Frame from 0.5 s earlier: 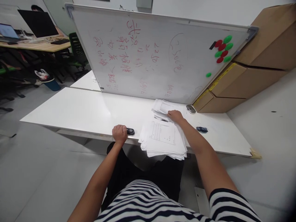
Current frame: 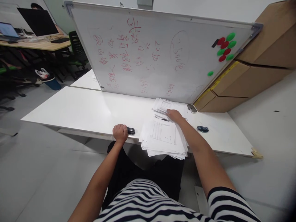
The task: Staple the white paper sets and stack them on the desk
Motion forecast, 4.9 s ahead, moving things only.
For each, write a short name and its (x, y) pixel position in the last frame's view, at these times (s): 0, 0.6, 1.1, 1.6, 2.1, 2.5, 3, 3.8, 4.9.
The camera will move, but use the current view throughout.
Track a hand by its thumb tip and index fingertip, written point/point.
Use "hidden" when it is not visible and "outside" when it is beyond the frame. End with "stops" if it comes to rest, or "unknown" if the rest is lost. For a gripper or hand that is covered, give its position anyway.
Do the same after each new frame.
white paper set with printed table: (168, 109) (168, 108) (169, 110) (169, 110) (169, 109) (165, 98) (166, 124) (175, 126) (154, 133)
left hand: (125, 127)/(126, 128) (125, 127)/(126, 128) (125, 127)/(126, 128) (125, 127)/(126, 128) (124, 127)/(126, 128) (135, 120)/(130, 113) (151, 119)/(149, 120) (156, 116)/(154, 119) (151, 136)/(151, 129)
right hand: (167, 114)/(168, 113) (167, 114)/(167, 114) (169, 116)/(166, 111) (166, 118)/(166, 114) (162, 118)/(163, 114) (174, 107)/(173, 110) (185, 126)/(179, 124) (195, 132)/(191, 133) (158, 154)/(166, 141)

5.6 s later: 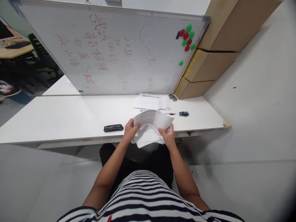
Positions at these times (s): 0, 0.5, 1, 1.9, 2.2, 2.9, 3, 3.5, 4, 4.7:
white paper set with printed table: (152, 121) (151, 124) (138, 133) (137, 134) (136, 134) (131, 137) (131, 138) (129, 138) (154, 132) (153, 128)
left hand: (141, 123)/(139, 120) (143, 126)/(143, 124) (116, 122)/(116, 125) (111, 122)/(115, 128) (111, 122)/(115, 127) (112, 122)/(115, 128) (115, 123)/(115, 128) (118, 123)/(117, 124) (113, 122)/(114, 128) (113, 123)/(113, 128)
right hand: (160, 129)/(164, 123) (164, 128)/(164, 126) (152, 133)/(150, 132) (148, 134)/(149, 132) (149, 135)/(151, 129) (143, 136)/(144, 131) (142, 137)/(143, 132) (141, 138)/(142, 132) (169, 132)/(167, 133) (167, 129)/(167, 130)

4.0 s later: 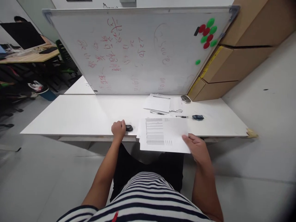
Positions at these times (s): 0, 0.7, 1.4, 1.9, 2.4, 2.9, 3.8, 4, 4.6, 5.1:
white paper set with two dark stripes: (158, 104) (158, 104) (157, 104) (159, 103) (159, 102) (158, 106) (162, 107) (159, 116) (157, 117) (158, 130)
left hand: (123, 121)/(124, 127) (123, 122)/(123, 127) (123, 122)/(123, 127) (122, 122)/(123, 127) (122, 122)/(123, 127) (122, 122)/(123, 127) (127, 120)/(126, 117) (144, 121)/(143, 119) (150, 118)/(146, 115) (151, 125)/(147, 121)
right hand: (181, 136)/(179, 136) (179, 132)/(178, 133) (157, 111)/(157, 104) (161, 108)/(160, 106) (161, 106)/(161, 107) (160, 109)/(161, 107) (173, 114)/(170, 114) (170, 123)/(165, 120) (160, 123)/(159, 117) (163, 131)/(159, 126)

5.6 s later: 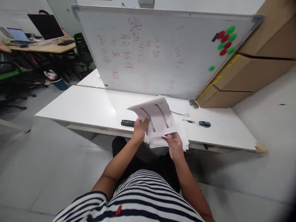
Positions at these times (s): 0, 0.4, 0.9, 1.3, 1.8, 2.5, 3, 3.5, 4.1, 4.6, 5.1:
white paper set with two dark stripes: (156, 117) (157, 125) (156, 134) (151, 132) (149, 132) (144, 137) (141, 137) (139, 140) hidden hidden hidden
left hand: (149, 117)/(148, 116) (147, 126)/(144, 123) (135, 126)/(133, 121) (134, 126)/(131, 121) (133, 126)/(131, 121) (136, 111)/(134, 112) (138, 114)/(134, 113) (134, 114)/(132, 117) (136, 115)/(131, 113) (137, 115)/(134, 114) (135, 115)/(132, 115)
right hand: (167, 135)/(167, 129) (165, 137)/(164, 133) (164, 143)/(164, 142) (158, 141)/(159, 139) (157, 141)/(156, 142) (154, 143)/(154, 141) (150, 144)/(153, 137) (139, 153)/(143, 145) unknown

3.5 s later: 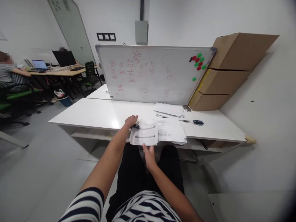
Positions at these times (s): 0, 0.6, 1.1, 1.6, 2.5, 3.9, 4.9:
black stapler: (133, 125) (133, 126) (133, 125) (133, 124) (135, 122) (131, 115) (129, 115)
white paper set with printed table: (170, 131) (170, 131) (170, 131) (170, 131) (170, 131) (170, 131) (163, 135)
white paper set with two dark stripes: (144, 133) hidden hidden hidden (147, 129) (165, 118) (164, 120)
left hand: (138, 115)/(136, 119) (139, 116)/(135, 115) (140, 116)/(137, 116) (138, 116)/(136, 117) (139, 113)/(139, 112) (135, 114)/(131, 115) (167, 149)/(172, 136)

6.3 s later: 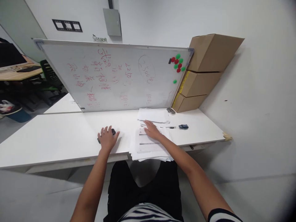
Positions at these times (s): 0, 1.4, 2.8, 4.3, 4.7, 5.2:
white paper set: (153, 115) (153, 115) (151, 117) (143, 130) (145, 135) (146, 134)
left hand: (118, 132)/(112, 127) (113, 133)/(110, 131) (114, 134)/(111, 132) (131, 134)/(132, 131) stops
right hand: (145, 128)/(143, 121) (154, 118)/(154, 119) (148, 118)/(149, 120) (153, 137)/(155, 128) (153, 140)/(154, 137) (156, 139)/(157, 137)

